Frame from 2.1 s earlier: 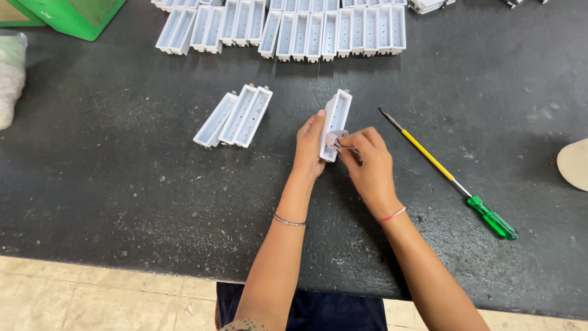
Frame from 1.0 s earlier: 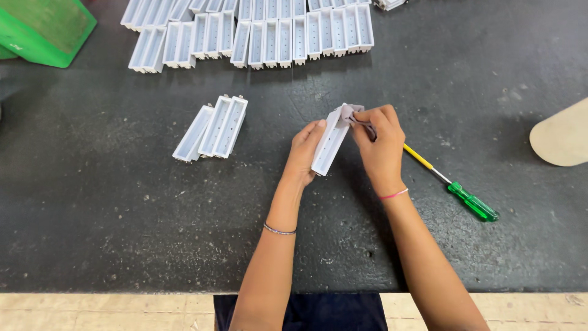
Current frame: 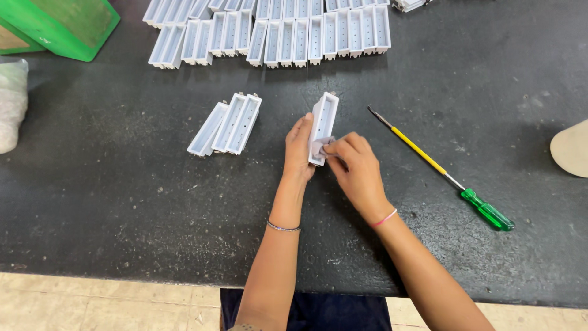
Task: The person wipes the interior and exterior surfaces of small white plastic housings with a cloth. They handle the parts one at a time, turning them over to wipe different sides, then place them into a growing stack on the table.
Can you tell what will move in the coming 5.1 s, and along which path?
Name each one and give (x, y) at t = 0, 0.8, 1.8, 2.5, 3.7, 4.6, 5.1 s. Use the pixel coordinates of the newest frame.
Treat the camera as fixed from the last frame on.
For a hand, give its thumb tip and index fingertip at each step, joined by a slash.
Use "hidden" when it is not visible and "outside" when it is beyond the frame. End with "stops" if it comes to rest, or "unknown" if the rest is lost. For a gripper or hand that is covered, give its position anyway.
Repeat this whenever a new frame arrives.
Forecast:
pale lilac cloth: (322, 147) (397, 104) (399, 115) (339, 148) (337, 156) (384, 127) (345, 150)
white plastic housing: (322, 129) (341, 137) (323, 128) (317, 122) (321, 124) (354, 144) (328, 130)
left hand: (306, 115)/(318, 117) (332, 124)/(346, 127) (314, 114)/(328, 121) (299, 113)/(312, 112) (304, 114)/(316, 113) (341, 126)/(352, 127) (306, 116)/(316, 115)
right hand: (328, 157)/(328, 150) (400, 114)/(404, 108) (398, 109)/(405, 107) (333, 147)/(335, 138) (332, 152)/(329, 148) (378, 121)/(374, 118) (336, 151)/(331, 148)

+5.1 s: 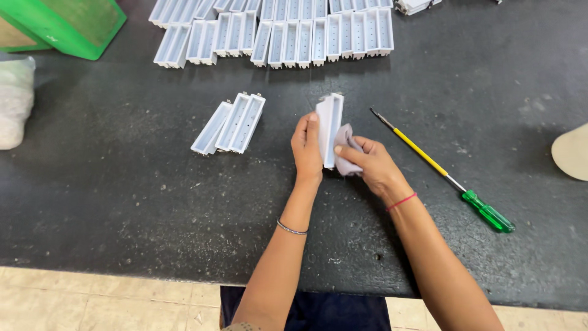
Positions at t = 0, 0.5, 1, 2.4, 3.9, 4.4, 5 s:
pale lilac cloth: (347, 151) (353, 149) (354, 150) (356, 146) (340, 165) (351, 157) (355, 152)
white plastic housing: (330, 131) (291, 117) (290, 119) (304, 121) (306, 134) (265, 129) (252, 131)
left hand: (308, 117)/(319, 116) (283, 108)/(296, 105) (282, 109)/(296, 109) (290, 108)/(304, 107) (326, 140)/(313, 129) (280, 132)/(269, 115) (310, 123)/(294, 100)
right hand: (338, 152)/(333, 149) (345, 149)/(345, 147) (345, 149)/(349, 146) (346, 146)/(349, 142) (334, 165)/(329, 156) (344, 155)/(338, 142) (349, 151)/(344, 140)

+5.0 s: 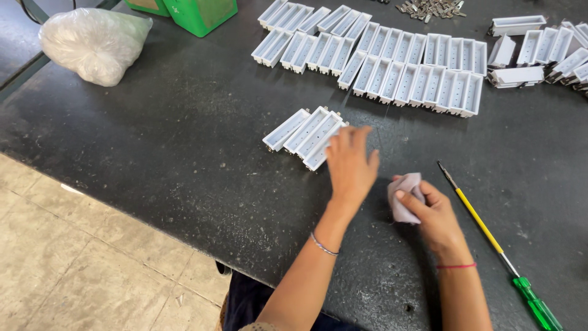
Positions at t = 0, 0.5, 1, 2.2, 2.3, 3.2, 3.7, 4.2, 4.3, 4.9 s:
pale lilac cloth: (405, 197) (465, 183) (462, 184) (447, 173) (445, 173) (432, 168) (432, 169) (436, 176) (437, 178) (441, 180)
white plastic housing: (319, 135) (319, 135) (319, 135) (319, 135) (317, 132) (310, 122) (377, 104) (390, 125) (391, 125) (401, 126)
left hand: (373, 155)/(367, 130) (394, 163)/(394, 157) (397, 164)/(398, 159) (297, 156)/(301, 143) (298, 153)/(302, 144) (290, 131)/(291, 122) (348, 112)/(350, 106) (357, 129)/(361, 125) (359, 130)/(362, 125) (366, 130)/(371, 125)
right hand: (401, 194)/(397, 182) (466, 177)/(467, 170) (463, 178)/(463, 171) (445, 168)/(446, 161) (444, 167)/(444, 160) (431, 163)/(430, 157) (432, 164)/(430, 159) (435, 170)/(433, 164) (436, 172)/(434, 166) (439, 174)/(437, 169)

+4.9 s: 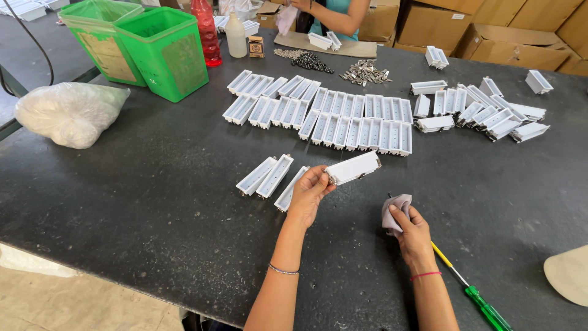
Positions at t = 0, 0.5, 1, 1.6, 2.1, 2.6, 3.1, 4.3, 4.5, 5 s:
pale lilac cloth: (396, 212) (395, 211) (395, 213) (390, 211) (389, 210) (401, 209) (409, 214) (441, 161) (445, 154) (412, 211)
white plastic housing: (353, 168) (350, 167) (349, 167) (341, 143) (344, 81) hidden hidden hidden hidden hidden
white plastic housing: (435, 123) (435, 123) (435, 123) (435, 123) (435, 123) (435, 123) (435, 123) (435, 123) (446, 129) (401, 162)
left hand: (326, 174)/(330, 169) (324, 173)/(328, 169) (324, 173)/(327, 168) (323, 148)/(325, 143) (343, 77)/(339, 74) (366, 169)/(356, 154) (358, 200)/(354, 189) (359, 213)/(360, 204) (359, 209)/(361, 201) (353, 190)/(368, 194)
right hand: (393, 208)/(392, 203) (394, 207)/(392, 203) (393, 207)/(392, 204) (389, 207)/(387, 202) (388, 205)/(384, 202) (398, 204)/(397, 199) (405, 210)/(405, 204) (433, 140)/(436, 134) (443, 149)/(449, 143) (406, 211)/(416, 200)

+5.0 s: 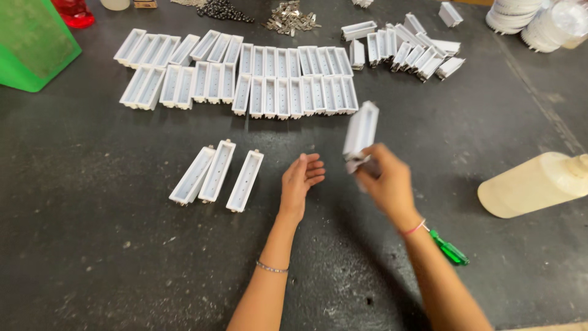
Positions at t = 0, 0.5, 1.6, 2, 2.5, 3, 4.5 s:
pale lilac cloth: (364, 168) (326, 199) (338, 173) (323, 170) (278, 214) (317, 170) (278, 207)
white plastic housing: (361, 131) (292, 172) (325, 192) (326, 201) (294, 180) (324, 202) (273, 175)
left hand: (302, 157)/(317, 157) (277, 155)/(298, 152) (301, 169)/(308, 158) (306, 172)/(313, 160) (270, 159)/(278, 147) (299, 171)/(307, 159) (247, 153)/(255, 139)
right hand: (359, 169)/(366, 156) (327, 206)/(324, 185) (345, 175)/(345, 163) (327, 184)/(323, 164) (297, 221)/(282, 210) (325, 189)/(318, 171) (291, 222)/(280, 207)

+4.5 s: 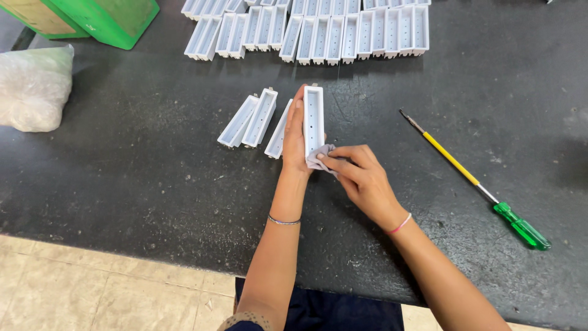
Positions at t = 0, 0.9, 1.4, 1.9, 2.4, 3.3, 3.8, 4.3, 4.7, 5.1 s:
pale lilac cloth: (322, 159) (328, 165) (326, 154) (386, 128) (347, 149) (371, 143) (373, 139) (392, 126) (387, 133) (386, 134)
white plastic housing: (314, 123) (317, 128) (333, 132) (360, 155) (348, 142) (307, 125) (318, 126) (333, 130) (334, 133) (349, 144)
left hand: (298, 103)/(309, 88) (304, 105)/(314, 91) (320, 108)/(328, 95) (359, 123)/(367, 107) (340, 116)/(347, 101) (299, 108)/(317, 107) (305, 107)/(330, 109) (330, 113)/(344, 112) (333, 118)/(347, 107) (337, 117)/(372, 123)
right hand: (335, 176)/(322, 159) (341, 173)/(328, 160) (341, 168)/(327, 149) (390, 133)/(386, 114) (363, 157)/(348, 143) (375, 145)/(367, 134) (376, 141)/(369, 129) (392, 130)/(391, 114) (394, 131)/(386, 119) (381, 137)/(388, 123)

